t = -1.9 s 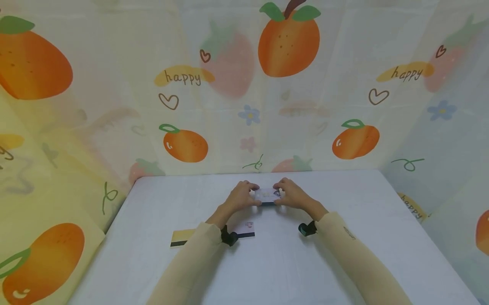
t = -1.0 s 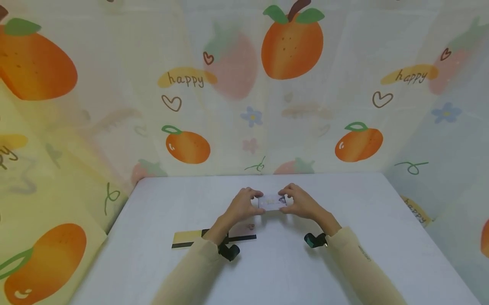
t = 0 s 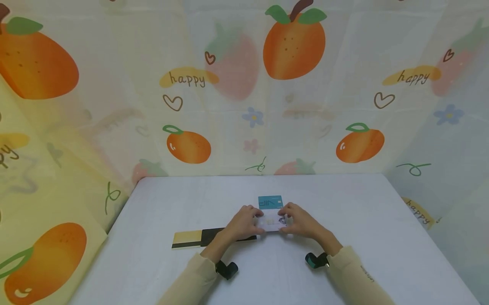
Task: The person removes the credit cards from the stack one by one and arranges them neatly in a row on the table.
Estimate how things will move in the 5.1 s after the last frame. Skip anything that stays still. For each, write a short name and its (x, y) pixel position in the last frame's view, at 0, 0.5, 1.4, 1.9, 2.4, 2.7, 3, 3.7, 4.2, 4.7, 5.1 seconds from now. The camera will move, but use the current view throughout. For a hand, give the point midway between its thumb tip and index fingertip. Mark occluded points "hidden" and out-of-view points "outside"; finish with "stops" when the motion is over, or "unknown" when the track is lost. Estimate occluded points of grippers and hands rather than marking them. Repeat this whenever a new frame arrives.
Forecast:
left hand: (260, 223) (259, 228) (258, 231) (257, 231) (257, 231) (257, 229) (255, 219) (259, 202) stops
right hand: (274, 223) (272, 227) (271, 231) (271, 230) (271, 230) (271, 229) (273, 217) (274, 201) stops

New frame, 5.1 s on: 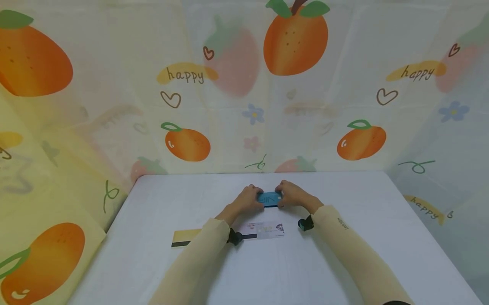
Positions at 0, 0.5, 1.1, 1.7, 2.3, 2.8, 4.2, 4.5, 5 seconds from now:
teal card: (270, 199) (272, 199) (276, 200) (282, 202) (287, 209) (292, 215) (297, 226) stops
left hand: (260, 199) (261, 199) (264, 200) (270, 202) (275, 210) (280, 215) (285, 226) stops
right hand: (272, 198) (274, 197) (278, 199) (284, 203) (290, 209) (294, 215) (299, 226) stops

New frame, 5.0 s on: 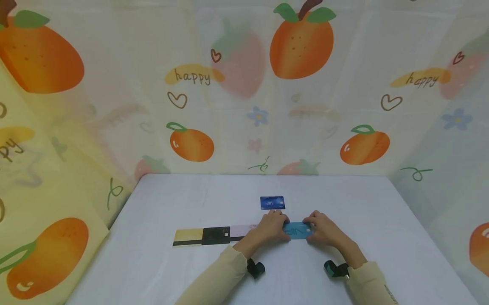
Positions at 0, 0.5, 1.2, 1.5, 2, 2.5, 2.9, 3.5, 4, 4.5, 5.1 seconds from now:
left hand: (285, 230) (285, 229) (264, 206) stops
right hand: (299, 231) (298, 230) (283, 207) (277, 204) stops

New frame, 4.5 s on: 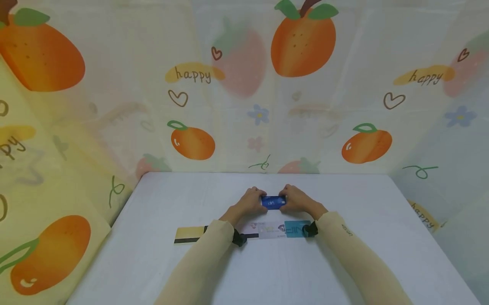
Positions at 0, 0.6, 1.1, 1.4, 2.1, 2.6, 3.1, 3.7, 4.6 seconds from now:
dark blue card: (274, 202) (274, 203) (276, 203) (279, 202) (286, 202) (288, 202) (290, 203) (292, 204) (298, 209)
left hand: (262, 202) (263, 202) (264, 203) (267, 202) (274, 202) (276, 202) (276, 202) (279, 204) (284, 208)
right hand: (274, 203) (275, 204) (276, 203) (280, 202) (287, 202) (289, 203) (290, 203) (293, 205) (298, 210)

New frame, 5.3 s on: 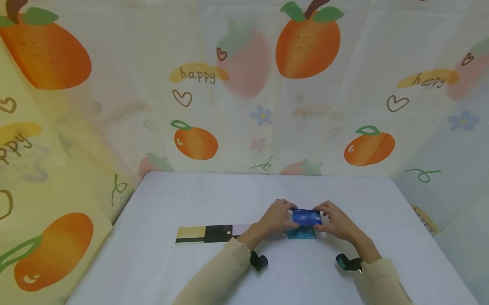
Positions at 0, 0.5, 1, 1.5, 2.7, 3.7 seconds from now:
dark blue card: (306, 218) (310, 220) (315, 224) (323, 227) (327, 231) (327, 231)
left hand: (293, 216) (297, 219) (302, 223) (310, 226) (314, 230) (310, 227)
right hand: (307, 218) (311, 221) (316, 226) (325, 228) (330, 232) (329, 228)

